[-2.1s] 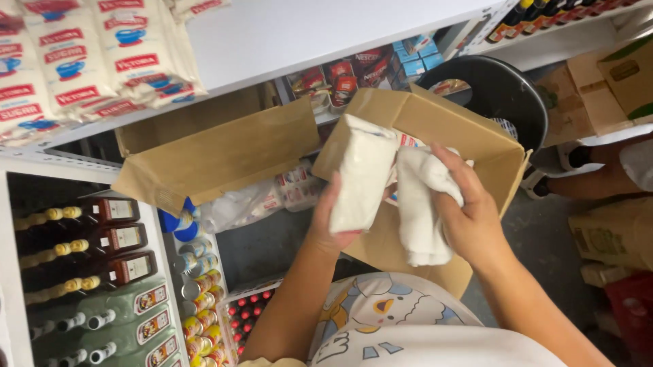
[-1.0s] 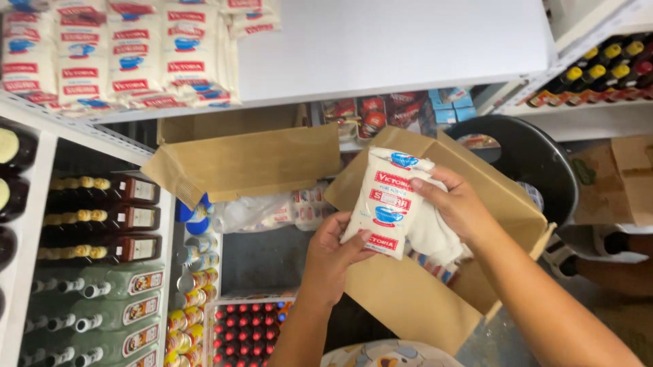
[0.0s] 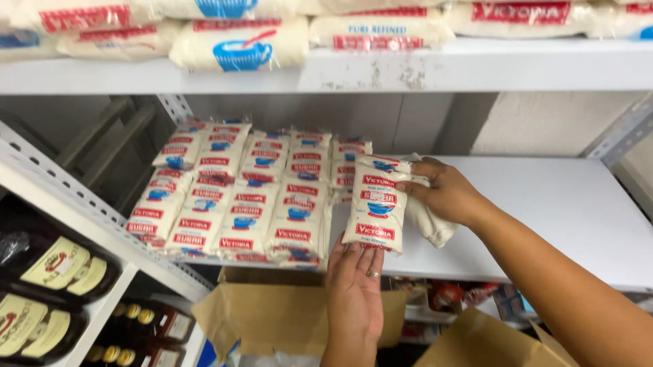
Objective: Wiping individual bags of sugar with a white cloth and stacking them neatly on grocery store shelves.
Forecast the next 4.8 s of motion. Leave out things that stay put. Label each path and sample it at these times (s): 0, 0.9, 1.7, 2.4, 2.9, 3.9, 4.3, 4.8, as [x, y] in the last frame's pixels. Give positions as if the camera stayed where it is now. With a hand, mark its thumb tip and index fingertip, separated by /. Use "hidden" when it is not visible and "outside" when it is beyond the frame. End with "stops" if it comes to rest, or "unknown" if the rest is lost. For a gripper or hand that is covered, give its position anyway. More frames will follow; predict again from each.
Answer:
white cloth: [428, 216] [394, 167] [405, 183] [456, 220] outside outside outside outside
Victoria sugar bag: [379, 204] [355, 153] [357, 159] [358, 160] [358, 160] hidden hidden hidden
left hand: [355, 245]/[353, 227] [342, 186]/[327, 176] [396, 217]/[374, 185] [428, 279]/[409, 244] outside/[488, 344] outside outside outside
right hand: [400, 185]/[397, 173] [367, 140]/[372, 130] [378, 157]/[376, 144] [470, 182]/[452, 191] outside outside outside outside

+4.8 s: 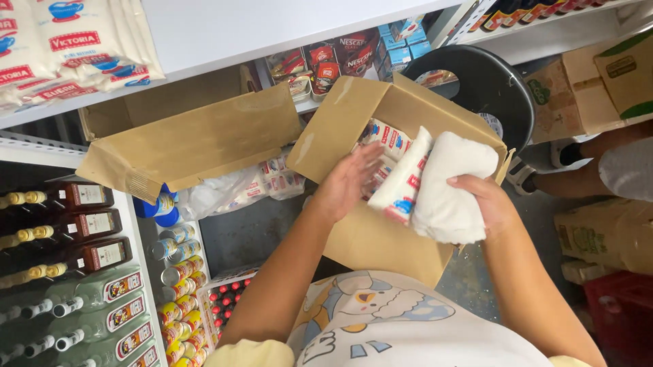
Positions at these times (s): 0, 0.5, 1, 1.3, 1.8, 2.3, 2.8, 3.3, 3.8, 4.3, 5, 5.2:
white cloth: [453, 189] [486, 152] [398, 167] [381, 206] [423, 201] [453, 198] [463, 192] [411, 156] [357, 218] [421, 189] [374, 152] [325, 103]
Victoria sugar bag: [404, 178] [382, 202] [388, 194] [381, 172] [381, 174] [401, 186] [402, 198] [390, 194] [384, 173] [371, 170] [330, 148] [277, 118]
left hand: [354, 155]/[373, 145] [354, 170]/[395, 164] [365, 161]/[398, 157] [348, 158]/[385, 157] [353, 159]/[389, 150] [372, 166]/[389, 159] [350, 167]/[407, 174] [357, 168]/[400, 159] [338, 160]/[393, 153] [362, 186]/[360, 138] [311, 180]/[309, 160] [271, 160]/[270, 139]
right hand: [454, 182]/[443, 163] [492, 159]/[497, 128] [409, 196]/[405, 153] [395, 236]/[385, 198] [426, 217]/[439, 192] [436, 207]/[451, 180] [448, 178]/[451, 155] [427, 178]/[431, 139] [378, 244]/[367, 201] [425, 173]/[423, 147] [346, 120]/[342, 101] [284, 84]/[285, 56]

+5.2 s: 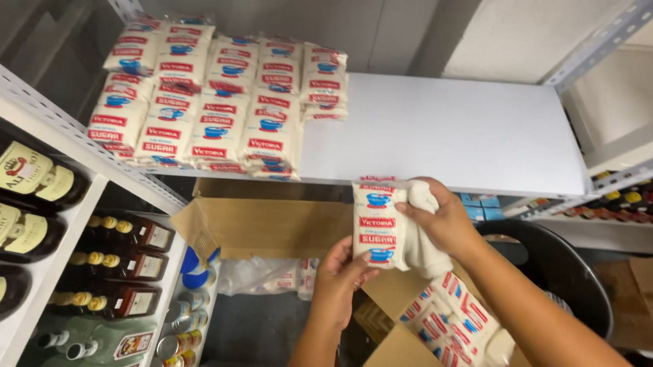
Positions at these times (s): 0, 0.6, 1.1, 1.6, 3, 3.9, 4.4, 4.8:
white cloth: [424, 229] [380, 177] [395, 160] [388, 169] [403, 179] [483, 343] [481, 334] [478, 336]
Victoria sugar bag: [379, 224] [336, 169] [321, 167] [317, 170] [323, 144] stops
left hand: [367, 255]/[368, 238] [329, 186]/[325, 175] [312, 192]/[301, 184] [335, 221]/[300, 208] [348, 228]/[331, 205] [459, 296]/[459, 283] [441, 306]/[443, 304] [431, 304]/[431, 302]
right hand: [400, 206]/[404, 187] [360, 153]/[365, 124] [364, 167]/[341, 144] [353, 177]/[332, 146] [398, 186]/[401, 156] [483, 335]/[497, 325] [476, 341]/[494, 319] [477, 349]/[489, 327]

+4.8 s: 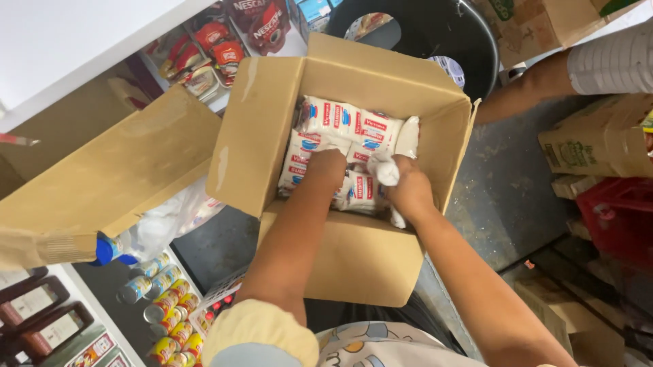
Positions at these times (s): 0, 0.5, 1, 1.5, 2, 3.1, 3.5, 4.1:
white cloth: [386, 175] [396, 223] [380, 278] [366, 225] [255, 261] [327, 251] [362, 258] [351, 189]
Victoria sugar bag: [342, 153] [358, 212] [330, 230] [265, 251] [290, 246] [267, 226] [308, 228] [296, 239]
left hand: [335, 168]/[335, 165] [363, 221]/[362, 192] [294, 191]/[321, 185] [217, 234]/[267, 197] [250, 219]/[283, 198] [240, 244]/[226, 199] [245, 222]/[270, 187] [246, 231]/[284, 205]
right hand: [389, 189]/[393, 159] [397, 206]/[368, 169] [349, 248]/[334, 212] [365, 224]/[368, 179] [295, 278]/[240, 260] [304, 253]/[302, 208] [334, 240]/[324, 203] [351, 197]/[348, 160]

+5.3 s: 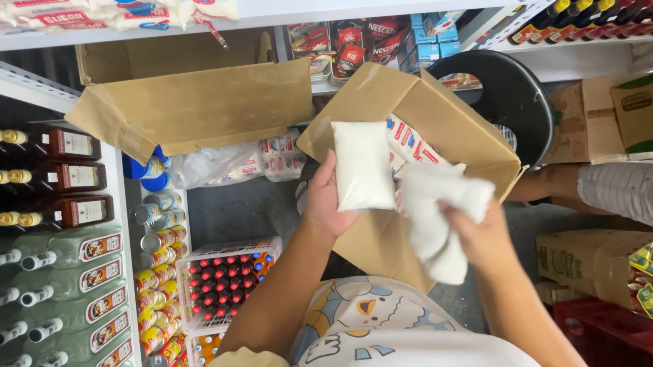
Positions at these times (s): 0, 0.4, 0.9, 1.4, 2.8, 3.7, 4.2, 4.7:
white cloth: [441, 216] [437, 199] [412, 199] hidden hidden hidden [409, 205] [408, 201]
Victoria sugar bag: [363, 165] [339, 163] [346, 158] [339, 137] [229, 10] [214, 10] outside outside
left hand: [330, 151]/[369, 142] [303, 151]/[338, 135] [325, 159]/[344, 128] [355, 181]/[323, 124] [187, 83]/[190, 64] [263, 115]/[227, 56] [353, 164]/[346, 129] [389, 176]/[399, 162]
right hand: [443, 209]/[445, 191] [423, 188]/[440, 177] [410, 175]/[415, 172] [342, 138]/[330, 119] outside [215, 18]/outside [423, 146]/[418, 141] [409, 207]/[426, 183]

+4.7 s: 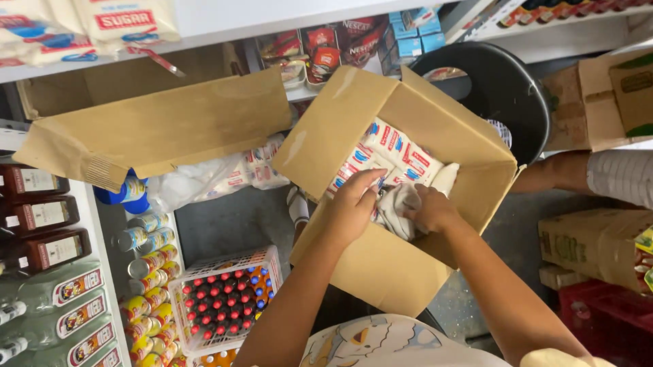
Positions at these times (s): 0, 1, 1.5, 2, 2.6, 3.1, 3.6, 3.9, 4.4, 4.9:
white cloth: [400, 209] [403, 178] [398, 175] [436, 201] [467, 170] [382, 234] [430, 263] [432, 255] [435, 287] [460, 220]
Victoria sugar bag: hidden hidden hidden [401, 181] [384, 194] [378, 195] [376, 206] [392, 210] [392, 223] [377, 227]
left hand: [376, 191]/[385, 174] [360, 171]/[364, 150] [361, 171]/[365, 153] [363, 164]/[373, 158] [361, 173]/[392, 174] [348, 180]/[381, 174] [340, 190]/[380, 176] [363, 193]/[413, 175] [343, 205]/[382, 189] [338, 203]/[378, 188]
right hand: [402, 211]/[418, 183] [399, 175]/[422, 168] [409, 161]/[417, 164] [441, 191]/[427, 184] [455, 169]/[484, 134] [397, 241]/[381, 213] [418, 259]/[416, 232] [386, 265]/[425, 200] [437, 240]/[416, 214] [459, 206]/[463, 180]

